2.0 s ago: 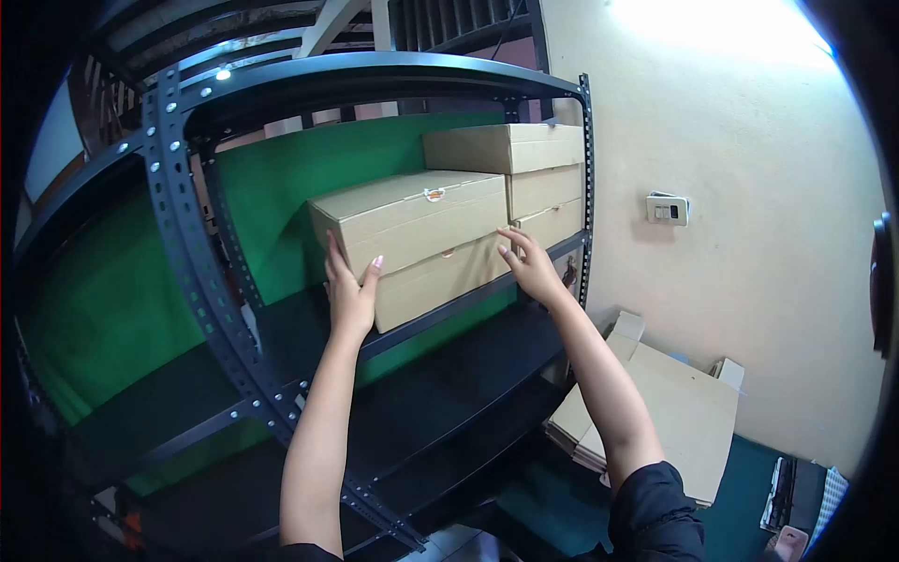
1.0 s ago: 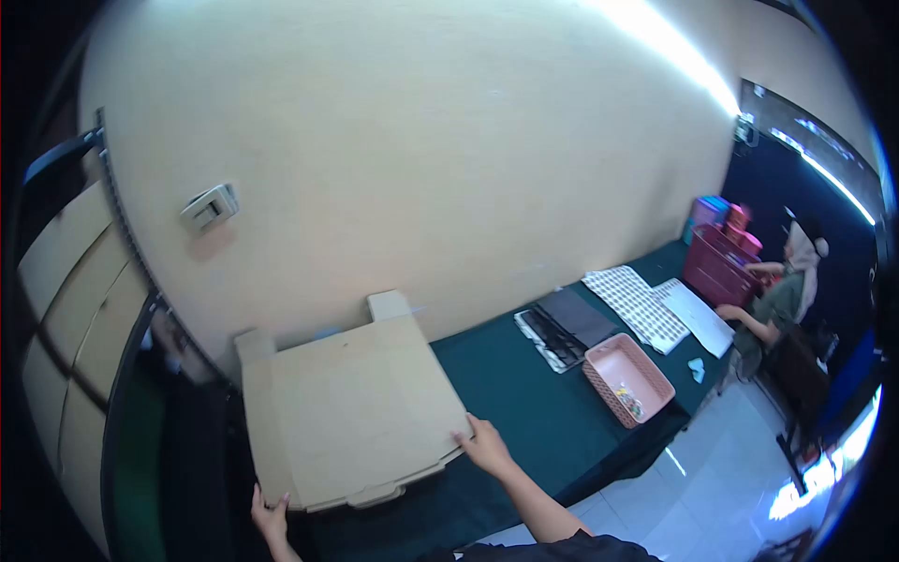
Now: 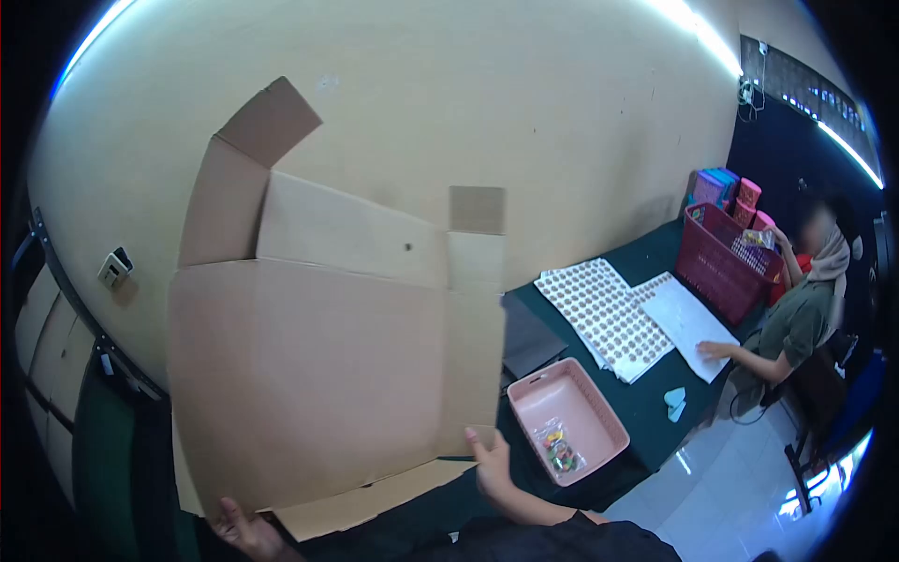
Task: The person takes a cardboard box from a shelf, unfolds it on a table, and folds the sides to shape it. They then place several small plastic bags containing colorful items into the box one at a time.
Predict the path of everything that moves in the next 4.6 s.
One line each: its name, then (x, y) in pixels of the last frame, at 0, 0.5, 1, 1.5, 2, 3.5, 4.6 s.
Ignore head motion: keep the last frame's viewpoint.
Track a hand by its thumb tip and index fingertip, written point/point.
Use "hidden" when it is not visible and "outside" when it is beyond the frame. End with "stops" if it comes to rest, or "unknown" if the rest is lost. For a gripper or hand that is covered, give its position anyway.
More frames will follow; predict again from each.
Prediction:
brown cardboard box with lid: (337, 358) (445, 382) (430, 419) (435, 424) (436, 429) (395, 405) (420, 410)
left hand: (225, 505)/(212, 488) (388, 478)/(375, 469) (364, 495)/(361, 480) (429, 509)/(399, 489) (422, 530)/(420, 528) (423, 540)/(374, 515) (403, 517)/(406, 491)
right hand: (470, 433)/(472, 424) (553, 408)/(558, 395) (524, 438)/(526, 418) (530, 421)/(534, 425) (532, 425)/(525, 424) (483, 419)/(481, 398) (526, 496)/(515, 493)

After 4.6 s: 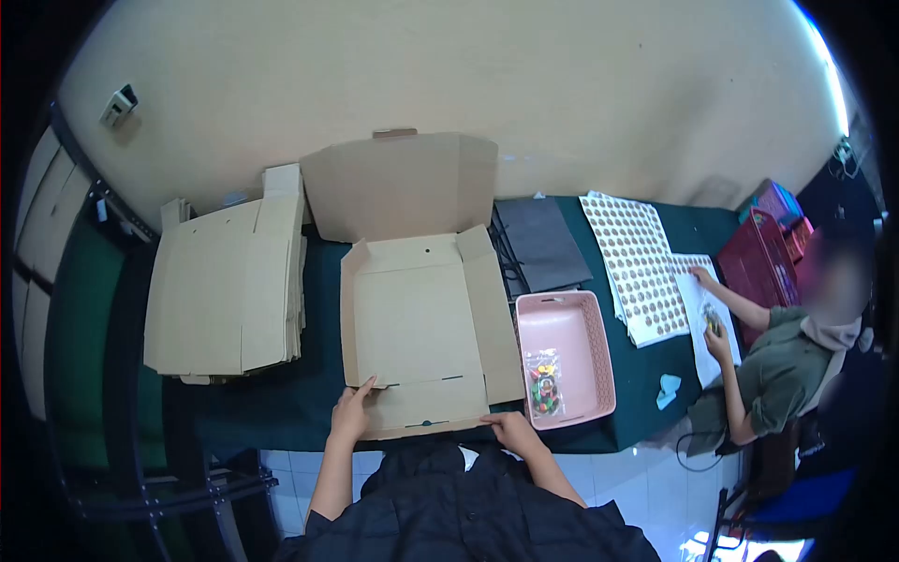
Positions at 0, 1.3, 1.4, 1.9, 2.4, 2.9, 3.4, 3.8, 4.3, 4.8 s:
brown cardboard box with lid: (416, 295) (392, 308) (388, 310) (389, 289) (389, 287) (395, 291) (394, 292) (399, 297) (400, 283) (407, 288)
left hand: (362, 409)/(374, 380) (335, 424)/(348, 417) (335, 427)/(347, 416) (338, 410)/(319, 376) (344, 413)/(341, 387) (345, 412)/(345, 403) (335, 391)/(320, 365) (343, 408)/(337, 382) (359, 408)/(341, 379) (412, 421)/(414, 410)
right hand: (494, 425)/(484, 417) (505, 406)/(480, 395) (498, 405)/(466, 392) (451, 404)/(469, 383) (430, 410)/(415, 373) (436, 408)/(431, 400) (474, 366)/(483, 353) (472, 389)/(475, 371) (470, 379)/(478, 370) (546, 380)/(571, 364)

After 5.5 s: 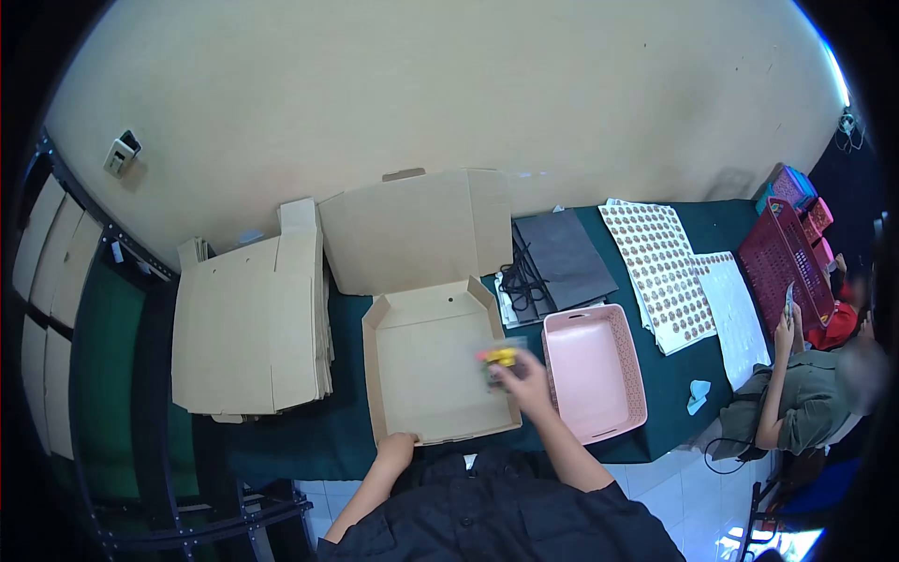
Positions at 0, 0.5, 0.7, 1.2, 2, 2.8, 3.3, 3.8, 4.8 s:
small clear bag of colorful items: (501, 364) (470, 397) (478, 394) (444, 387) (439, 391) (445, 394) (435, 413) (430, 420) (413, 395)
left hand: (410, 448)/(413, 443) (436, 425)/(416, 383) (430, 413)/(406, 386) (432, 389)/(436, 385) (431, 391)/(432, 385) (447, 403)/(438, 387) (423, 410)/(426, 406) (430, 436)/(420, 411) (413, 406)/(400, 387)
right hand: (496, 369)/(498, 356) (468, 389)/(474, 390) (473, 381)/(479, 389) (450, 388)/(449, 386) (447, 391)/(442, 391) (451, 391)/(449, 392) (442, 417)/(437, 419) (433, 416)/(429, 419) (405, 392)/(406, 389)

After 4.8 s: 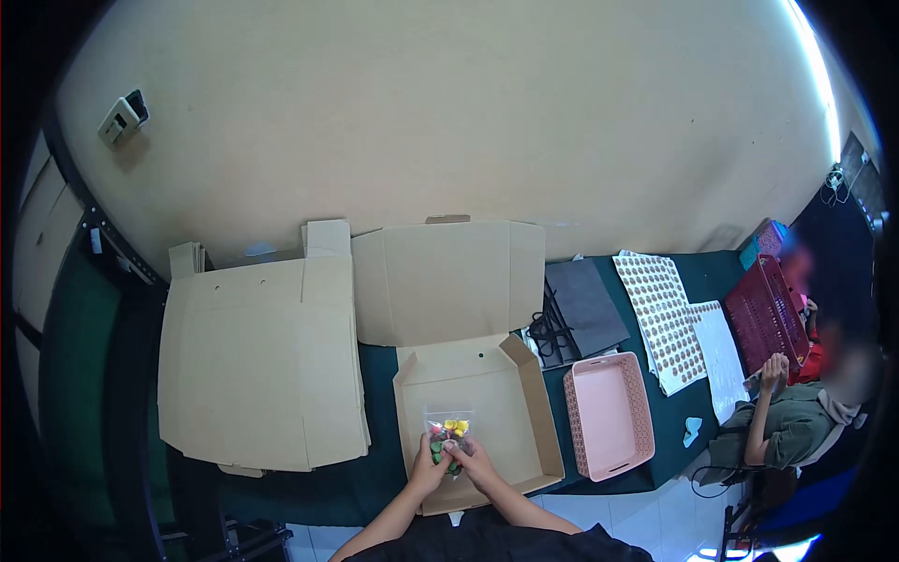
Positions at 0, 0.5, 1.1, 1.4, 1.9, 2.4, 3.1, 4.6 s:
small clear bag of colorful items: (449, 441) (446, 421) (445, 414) (454, 426) (456, 439) (453, 462) (458, 447) (462, 457)
left hand: (451, 452)/(435, 433) (441, 421)/(438, 413) (441, 423)/(432, 408) (458, 445)/(447, 421) (439, 438)/(448, 431) (462, 462)/(457, 446) (463, 477)/(453, 437) (462, 458)/(463, 436)
right hand: (451, 441)/(447, 437) (454, 418)/(447, 420) (454, 413)/(444, 415) (464, 421)/(454, 423) (469, 441)/(457, 436) (470, 450)/(464, 449) (463, 461)/(459, 442) (474, 449)/(484, 430)

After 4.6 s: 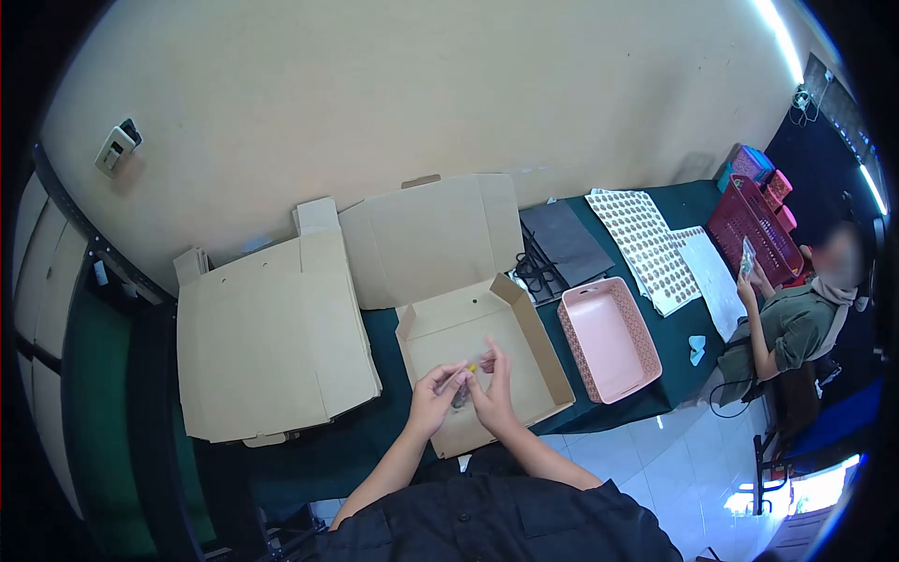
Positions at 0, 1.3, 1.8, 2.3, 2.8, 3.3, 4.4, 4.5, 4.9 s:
small clear bag of colorful items: (465, 379) (461, 379) (480, 386) (478, 415) (492, 407) (499, 368) (444, 402) stops
small clear bag of colorful items: hidden (609, 353) (609, 353) (609, 353) (609, 353) (609, 353) (608, 350) (618, 333) (486, 334)
left hand: (465, 379)/(464, 361) (447, 377)/(456, 377) (478, 401)/(469, 380) (452, 384)/(453, 385) (476, 412)/(475, 390) (425, 398)/(425, 389) (424, 422)/(419, 413) (420, 418)/(411, 404) (472, 375)/(465, 356)
right hand: (475, 368)/(481, 349) (467, 375)/(454, 378) (474, 374)/(464, 377) (474, 382)/(462, 389) (507, 367)/(486, 366) (499, 380)/(501, 372) (605, 371)/(631, 351) (605, 352)/(625, 345) (498, 349)/(498, 342)

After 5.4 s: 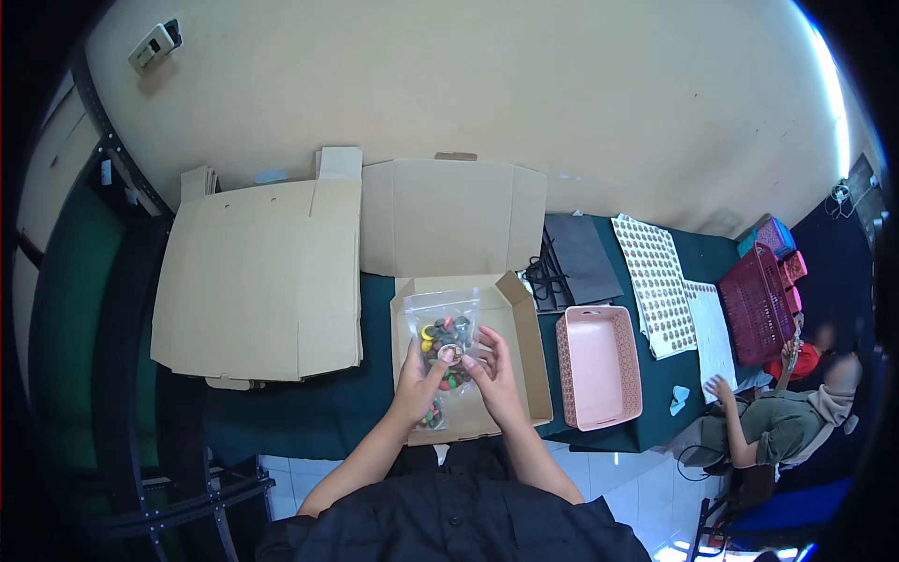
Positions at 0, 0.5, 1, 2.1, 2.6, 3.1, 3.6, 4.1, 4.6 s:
small clear bag of colorful items: (445, 341) (449, 351) (468, 352) (479, 370) (487, 394) (500, 380) (471, 393) (502, 378) (465, 408)
left hand: (447, 351)/(441, 330) (442, 351)/(445, 337) (468, 369)/(456, 344) (467, 371)/(466, 354) (466, 379)/(461, 359) (452, 370)/(448, 341) (453, 379)/(452, 369) (442, 378)/(444, 354) (434, 374)/(446, 375)
right hand: (470, 356)/(476, 335) (468, 356)/(453, 354) (479, 354)/(466, 348) (488, 370)/(476, 362) (503, 373)/(491, 374) (510, 377)/(505, 365) (470, 374)/(463, 363) (503, 375)/(485, 363) (466, 374)/(458, 368)

